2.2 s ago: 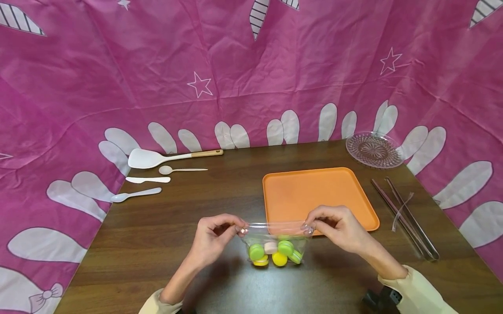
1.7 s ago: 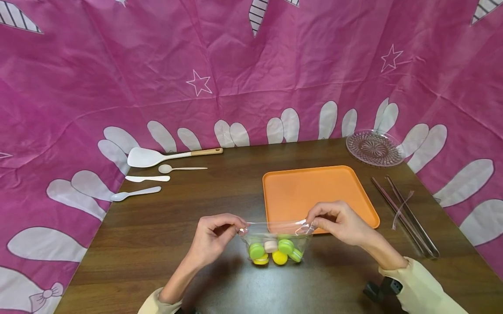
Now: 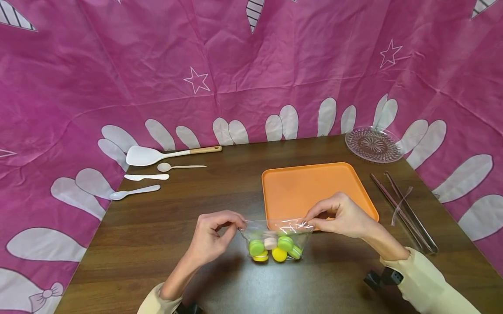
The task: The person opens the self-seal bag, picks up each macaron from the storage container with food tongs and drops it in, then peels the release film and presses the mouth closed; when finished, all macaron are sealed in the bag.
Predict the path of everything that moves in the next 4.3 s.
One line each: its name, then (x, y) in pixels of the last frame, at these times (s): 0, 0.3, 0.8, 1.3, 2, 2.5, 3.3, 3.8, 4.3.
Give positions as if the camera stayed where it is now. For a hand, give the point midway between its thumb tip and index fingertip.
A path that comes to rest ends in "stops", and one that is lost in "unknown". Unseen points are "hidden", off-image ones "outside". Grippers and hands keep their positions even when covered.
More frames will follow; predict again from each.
left hand: (237, 226) (239, 229) (243, 225) (252, 231) (262, 232) (267, 237) (258, 239) (257, 234) (271, 240)
right hand: (306, 225) (306, 225) (306, 219) (303, 218) (285, 233) (278, 237) (300, 237) (303, 232) (282, 242)

